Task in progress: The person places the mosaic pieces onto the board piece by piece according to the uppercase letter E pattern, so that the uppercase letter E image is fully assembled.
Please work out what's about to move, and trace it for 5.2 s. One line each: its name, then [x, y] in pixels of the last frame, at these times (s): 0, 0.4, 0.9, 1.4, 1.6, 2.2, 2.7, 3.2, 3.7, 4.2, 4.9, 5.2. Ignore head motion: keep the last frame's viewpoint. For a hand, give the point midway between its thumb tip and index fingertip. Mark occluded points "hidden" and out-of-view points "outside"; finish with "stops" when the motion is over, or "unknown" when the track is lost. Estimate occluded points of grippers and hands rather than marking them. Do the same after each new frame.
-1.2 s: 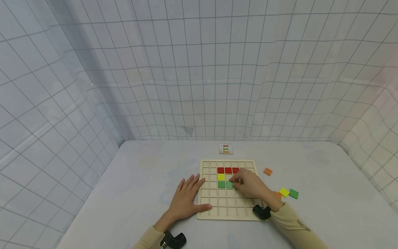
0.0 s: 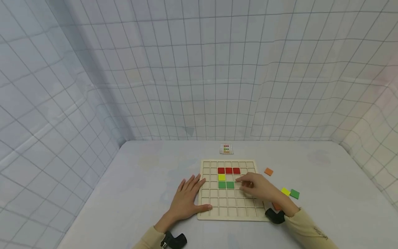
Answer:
green square tile: [295, 194] [295, 194] [295, 194] [295, 194] [296, 193] [297, 188] [280, 183] [249, 186] [239, 185] stops
right hand: [232, 185] [255, 187] [269, 193] [284, 193] [286, 194] [288, 190] [271, 183] [243, 186] [234, 184] stops

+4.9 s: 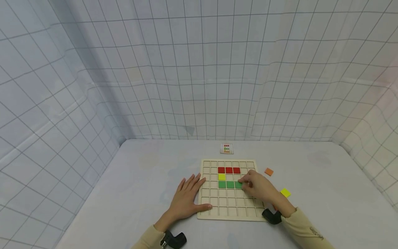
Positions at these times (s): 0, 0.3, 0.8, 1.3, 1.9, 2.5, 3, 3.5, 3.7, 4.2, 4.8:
yellow square tile: [286, 193] [286, 193] [286, 193] [286, 193] [285, 190] [287, 188] [284, 186] [270, 185] [255, 188] [230, 192] [222, 192]
right hand: [234, 184] [235, 185] [249, 187] [268, 189] [275, 191] [278, 188] [276, 188] [261, 186] [248, 189] [226, 192] [218, 191]

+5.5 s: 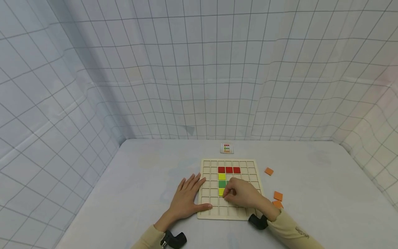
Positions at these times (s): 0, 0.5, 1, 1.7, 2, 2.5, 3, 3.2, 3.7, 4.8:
orange square tile: [278, 204] hidden hidden [278, 204] [277, 205] [273, 202] [248, 196] [239, 198] [224, 201] [224, 201]
right hand: [219, 197] [222, 201] [251, 203] [270, 206] [270, 206] [266, 201] [241, 197] [233, 199] [218, 200] [221, 202]

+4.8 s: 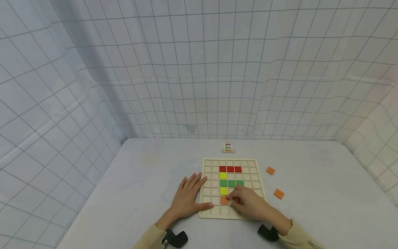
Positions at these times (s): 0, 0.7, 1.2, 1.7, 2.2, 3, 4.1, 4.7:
orange square tile: [279, 194] [279, 194] [279, 194] [278, 194] [277, 196] [269, 190] [233, 200] [233, 201]
right hand: [222, 201] [248, 196] [271, 197] [273, 196] [271, 197] [260, 190] [228, 199] [229, 201]

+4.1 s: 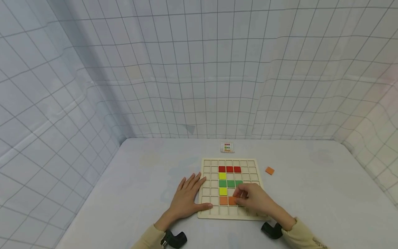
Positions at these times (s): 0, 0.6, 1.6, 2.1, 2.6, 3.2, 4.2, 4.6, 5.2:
orange square tile: [270, 170] [270, 170] [270, 170] [269, 178] [271, 179] [245, 198] [241, 201] stops
right hand: [228, 199] [229, 201] [264, 171] [262, 179] [262, 179] [240, 196] [237, 200] [237, 200] [240, 180]

